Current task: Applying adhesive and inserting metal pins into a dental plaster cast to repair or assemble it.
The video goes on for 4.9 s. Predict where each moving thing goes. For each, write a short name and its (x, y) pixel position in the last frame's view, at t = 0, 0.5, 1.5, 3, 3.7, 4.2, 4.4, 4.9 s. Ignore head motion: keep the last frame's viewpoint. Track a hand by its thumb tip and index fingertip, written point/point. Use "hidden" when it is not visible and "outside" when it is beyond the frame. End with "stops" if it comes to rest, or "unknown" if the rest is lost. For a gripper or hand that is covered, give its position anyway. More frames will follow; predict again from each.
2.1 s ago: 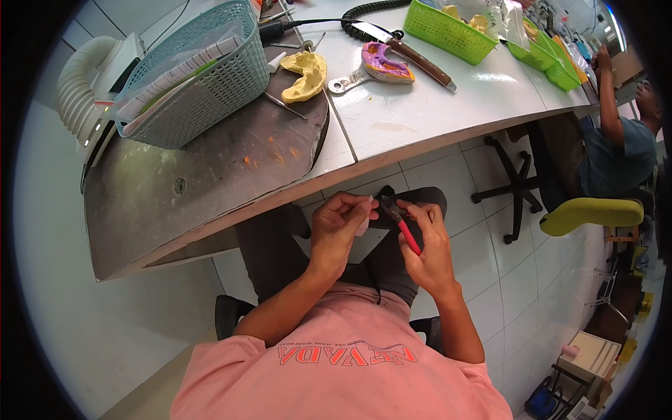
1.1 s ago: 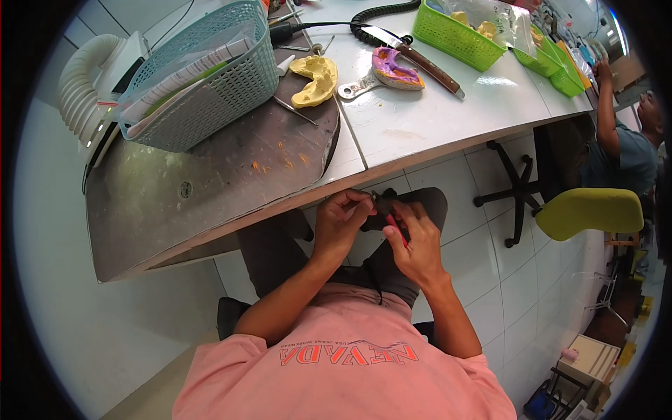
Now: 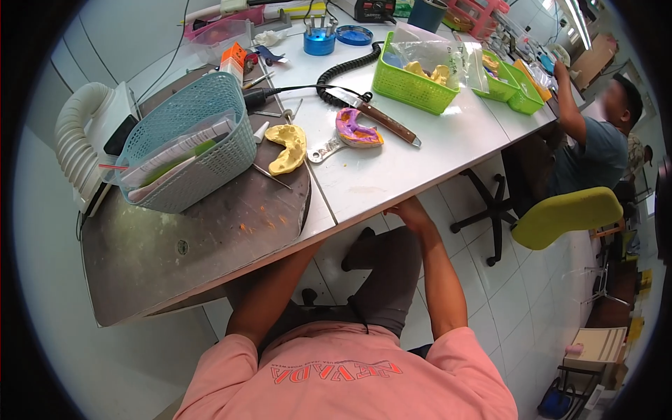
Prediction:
red-handled cutting pliers: hidden (491, 216) (477, 116) stops
small white glue bottle: hidden (378, 249) (394, 275) (423, 173) (399, 179) (459, 173) (468, 186) (468, 177)
yellow dental plaster cast: (291, 148) (291, 148) (291, 148) (291, 148) (288, 165) (288, 177) stops
left hand: (332, 205)/(329, 196) (383, 235)/(389, 231) (398, 280)/(419, 263) (304, 176)/(291, 140) (286, 198)/(277, 153) (282, 211)/(269, 167) (280, 210)/(263, 169) (277, 212)/(260, 172)
right hand: (389, 198)/(387, 188) (480, 214)/(485, 215) (495, 121)/(503, 115) (416, 181)/(424, 165) (397, 191)/(402, 168) (460, 182)/(463, 165) (470, 194)/(470, 174) (477, 184)/(476, 167)

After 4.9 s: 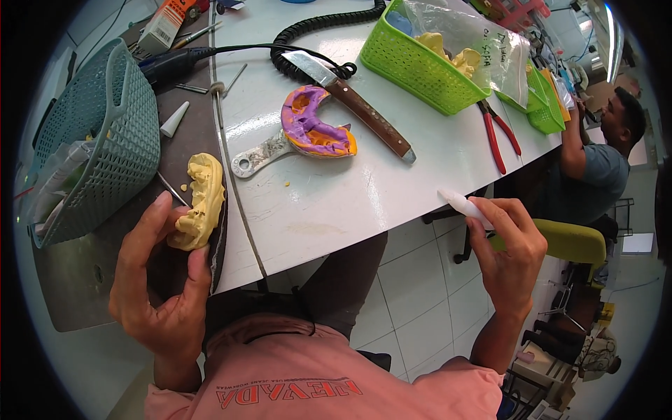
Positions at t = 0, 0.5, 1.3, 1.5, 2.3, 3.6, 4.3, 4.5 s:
small white glue bottle: (464, 207) (469, 208) (487, 205) (506, 194) outside outside hidden hidden
yellow dental plaster cast: (203, 203) (204, 203) (199, 200) (219, 184) (215, 206) stops
left hand: (192, 243)/(159, 197) (194, 242)/(161, 197) (194, 241)/(157, 194) (206, 245)/(178, 197) unknown
right hand: (473, 219)/(478, 198) (476, 219)/(482, 199) (488, 214)/(493, 195) (499, 201)/(507, 187) outside unknown

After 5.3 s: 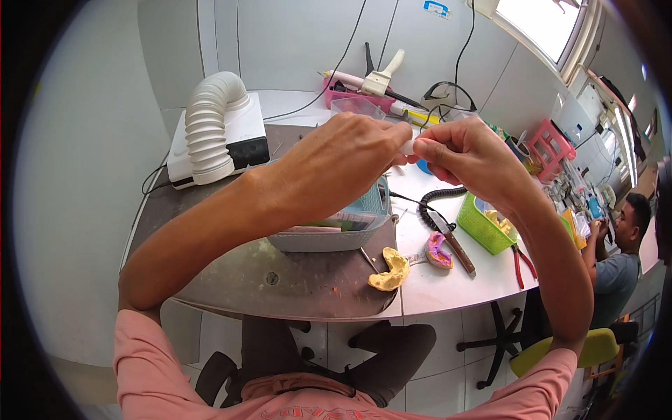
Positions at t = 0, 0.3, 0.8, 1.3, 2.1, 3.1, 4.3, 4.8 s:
small white glue bottle: (407, 145) (408, 112) (407, 109) (404, 111) (396, 105) (415, 81) (386, 96) (387, 104)
white conical bottle cap: (419, 145) (445, 104) (442, 92) (431, 99) (421, 87) (443, 65) hidden hidden
left hand: (406, 159)/(398, 147) (416, 129)/(410, 99) (415, 120)/(412, 95) (416, 116)/(414, 132) (407, 113)/(395, 106) (359, 145)/(359, 127) (362, 134)/(363, 118) (365, 136)/(363, 120)
right hand: (415, 146)/(420, 170) (429, 109)/(419, 106) (432, 87)/(421, 94) (428, 97)/(413, 100) (417, 92)/(405, 101) (430, 73)/(429, 72) (403, 97)/(396, 100) (393, 97)/(398, 100)

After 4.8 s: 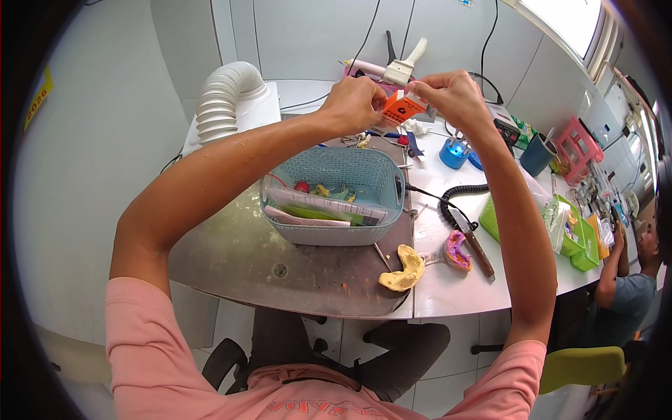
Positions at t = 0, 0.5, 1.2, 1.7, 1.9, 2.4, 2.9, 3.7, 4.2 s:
yellow dental plaster cast: (407, 270) (407, 270) (407, 270) (407, 270) (407, 270) (407, 270) (407, 269) (394, 268) (390, 273)
orange and white glue box: (401, 108) (389, 80) (373, 89) (377, 95) (371, 95) stops
thin metal pin: (420, 212) (420, 212) (420, 212) (420, 212) (420, 212) hidden hidden (515, 302) (508, 301)
left hand: (386, 126)/(384, 109) (382, 103)/(380, 86) (367, 94)/(361, 83) (364, 85)/(358, 71) (386, 48)/(379, 47) (387, 293)/(403, 247) (398, 292)/(415, 258) (381, 286)/(399, 260) (374, 290)/(383, 257)
right hand: (414, 84)/(420, 89) (432, 64)/(435, 49) (514, 224)/(516, 221) (470, 220)/(472, 214) (437, 212)/(432, 207) (459, 210)/(457, 201) (515, 269)/(526, 255) (522, 304)/(528, 302) (514, 301)/(520, 300)

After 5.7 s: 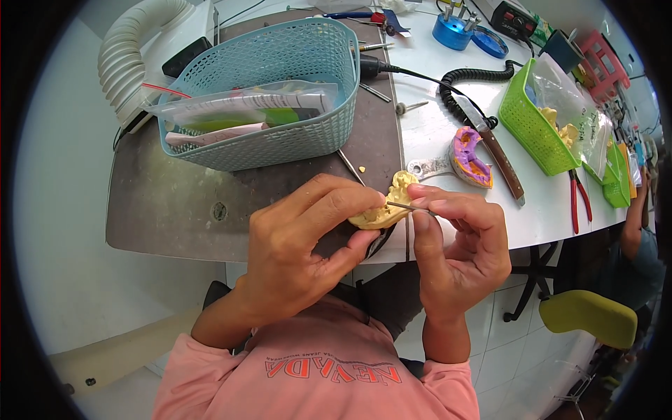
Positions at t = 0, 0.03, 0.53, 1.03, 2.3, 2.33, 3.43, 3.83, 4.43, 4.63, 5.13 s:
yellow dental plaster cast: (391, 205) (391, 205) (389, 204) (397, 206) (400, 213) (400, 213) (401, 221) (402, 216) (399, 208) (391, 209) (374, 197)
thin metal pin: (407, 207) (408, 207) (406, 207) (564, 246) (438, 227) (436, 226) (421, 243) (452, 223) (456, 210) (564, 250) (544, 232)
left hand: (363, 233)/(375, 199) (363, 233)/(375, 200) (363, 232)/(372, 200) (362, 232)/(375, 207) (385, 259)/(392, 252) (387, 260)/(392, 252) (390, 252)/(399, 251) (387, 263)/(392, 255) (367, 245)/(378, 226) (357, 238)/(367, 207) (349, 228)/(358, 207)
right hand: (418, 209)/(439, 206) (418, 209)/(438, 206) (413, 210)/(434, 196) (573, 253)/(586, 256) (442, 223)/(469, 208) (440, 222)/(464, 205) (417, 240)/(449, 226) (458, 215)/(482, 201) (467, 207)/(488, 196) (574, 257)/(586, 253) (555, 233)/(562, 233)

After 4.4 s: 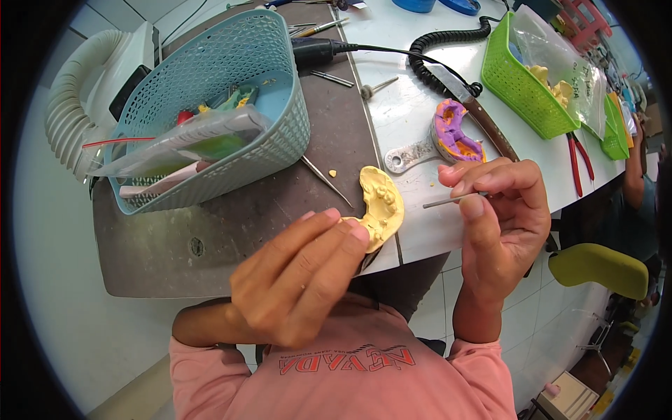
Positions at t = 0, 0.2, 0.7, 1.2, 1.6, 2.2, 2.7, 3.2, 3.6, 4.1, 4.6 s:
yellow dental plaster cast: (380, 210) (371, 211) (349, 202) (360, 200) (364, 210) (371, 212) (371, 212) (372, 213) (372, 215) (371, 215) (366, 207)
thin metal pin: (446, 201) (572, 227) (546, 200) (547, 203) (495, 247) (403, 236) (409, 232) (408, 233) (405, 239) (401, 240) (544, 253)
left hand: (352, 254)/(359, 237) (340, 248)/(342, 218) (329, 239)/(332, 220) (337, 238)/(349, 226) (339, 246)/(354, 236) (344, 265)/(358, 238) (351, 267)/(358, 238) (349, 266)/(357, 240) (350, 267)/(358, 241) (353, 264)/(357, 242) (342, 252)/(348, 246)
right hand: (458, 197)/(481, 181) (584, 235)/(596, 229) (558, 200)/(565, 198) (557, 202)/(566, 201) (502, 253)/(529, 246) (410, 236)/(430, 229) (414, 233)/(436, 224) (414, 234)/(435, 225) (409, 238)/(432, 233) (405, 237)/(426, 233) (553, 258)/(569, 262)

